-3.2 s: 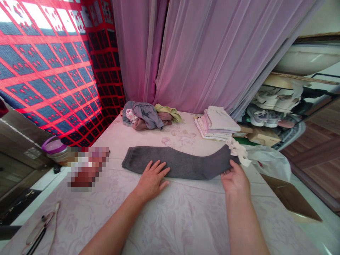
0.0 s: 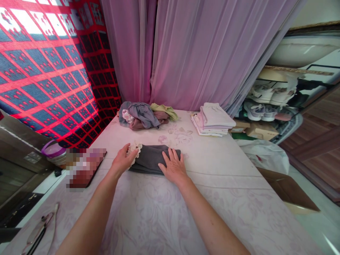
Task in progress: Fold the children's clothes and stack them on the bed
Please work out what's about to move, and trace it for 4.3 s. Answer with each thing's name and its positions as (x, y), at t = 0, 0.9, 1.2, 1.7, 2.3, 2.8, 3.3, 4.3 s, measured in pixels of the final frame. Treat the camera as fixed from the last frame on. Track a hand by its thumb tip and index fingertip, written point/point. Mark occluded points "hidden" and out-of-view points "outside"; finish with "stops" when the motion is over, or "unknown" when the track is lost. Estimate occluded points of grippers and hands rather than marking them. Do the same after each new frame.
gray leggings with white lace cuffs: (155, 159) (155, 161) (156, 161) (166, 155) (167, 155) (172, 156) (171, 157) (167, 155)
left hand: (138, 152)/(131, 145) (135, 158)/(123, 147) (132, 159)/(124, 146) (150, 161)/(143, 153) (150, 159)/(143, 155) (150, 151)/(150, 140) (154, 144)/(148, 134) (143, 145)/(144, 141)
right hand: (159, 164)/(163, 152) (177, 159)/(183, 152) (175, 160)/(176, 157) (186, 149)/(187, 144) (186, 155)/(189, 155) (191, 162)/(190, 156) (192, 163)/(196, 154) (184, 143)/(181, 146)

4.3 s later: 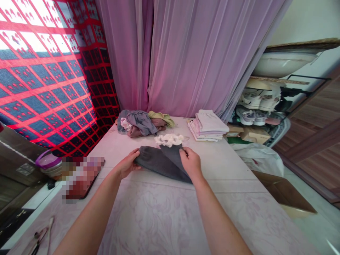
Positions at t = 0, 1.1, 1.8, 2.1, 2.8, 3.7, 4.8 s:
gray leggings with white lace cuffs: (165, 161) (174, 160) (176, 159) (173, 158) (174, 157) (178, 163) (178, 164)
left hand: (142, 152)/(142, 148) (126, 146)/(123, 143) (132, 149)/(129, 148) (129, 147)/(127, 147) (148, 153)/(147, 145) (165, 172)/(167, 174) (165, 166)/(163, 156)
right hand: (181, 150)/(179, 152) (221, 153)/(225, 150) (226, 152)/(228, 153) (221, 154)/(222, 156) (216, 156)/(223, 159) (228, 159)/(233, 157) (163, 192)/(164, 183)

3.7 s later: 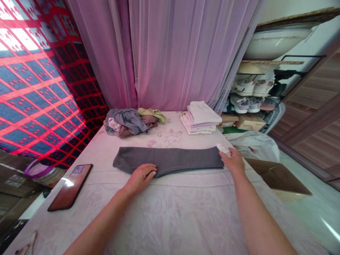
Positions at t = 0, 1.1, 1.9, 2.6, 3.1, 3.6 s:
left hand: (155, 171)/(158, 172) (156, 164)/(154, 153) (164, 172)/(163, 160) (165, 172)/(166, 160) (177, 165)/(178, 157) (177, 166)/(176, 155)
right hand: (221, 151)/(226, 148) (153, 192)/(155, 181) (170, 174)/(175, 175) (221, 157)/(225, 162) (227, 167)/(226, 166) (230, 159)/(229, 160)

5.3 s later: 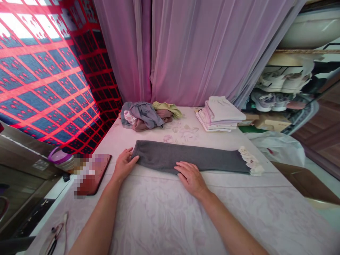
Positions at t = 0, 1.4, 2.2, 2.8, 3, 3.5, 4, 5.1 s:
left hand: (138, 156)/(137, 155) (176, 177)/(176, 176) (166, 176)/(169, 169) (159, 172)/(162, 165) (159, 172)/(162, 165) (159, 173)/(162, 166) (159, 173)/(162, 165) (164, 174)/(166, 166)
right hand: (180, 173)/(173, 168) (176, 146)/(178, 146) (170, 156)/(168, 148) (161, 142)/(164, 143) (156, 140)/(163, 145) (156, 140)/(161, 143) (146, 136)/(152, 143) (194, 143)/(198, 149)

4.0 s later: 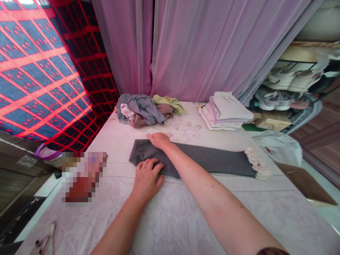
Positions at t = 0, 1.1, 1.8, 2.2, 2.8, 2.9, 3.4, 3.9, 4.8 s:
gray leggings with white lace cuffs: (191, 159) (191, 158) (191, 157) (191, 158) (193, 157) (193, 158) (194, 157) (172, 155) (161, 154)
left hand: (160, 175)/(164, 166) (166, 177)/(168, 167) (199, 174)/(200, 168) (179, 159)/(178, 150) (188, 164)/(184, 149) (196, 165)/(192, 150) (199, 167)/(197, 153) (179, 158)/(179, 152) (140, 143)/(134, 134)
right hand: (146, 134)/(151, 141) (198, 142)/(200, 149) (201, 143)/(201, 144) (253, 161)/(257, 155) (252, 163)/(253, 163) (254, 162)/(256, 161) (247, 130)/(262, 121) (172, 132)/(181, 117) (171, 155)/(171, 145)

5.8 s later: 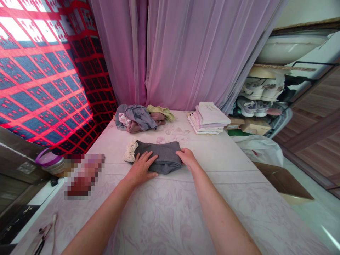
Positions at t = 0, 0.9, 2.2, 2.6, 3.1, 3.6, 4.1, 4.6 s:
gray leggings with white lace cuffs: (157, 156) (155, 156) (156, 157) (156, 156) (157, 156) (154, 159) (155, 155) (150, 151)
left hand: (156, 175)/(158, 157) (165, 166)/(161, 154) (165, 169)/(160, 154) (168, 174)/(171, 161) (157, 155)/(156, 155) (154, 156)/(149, 147) (162, 170)/(160, 153) (157, 155)/(159, 146)
right hand: (176, 153)/(176, 154) (175, 167)/(175, 155) (180, 168)/(176, 156) (183, 160)/(181, 158) (179, 158)/(182, 146) (161, 156)/(162, 149) (175, 152)/(174, 150) (172, 144)/(172, 135)

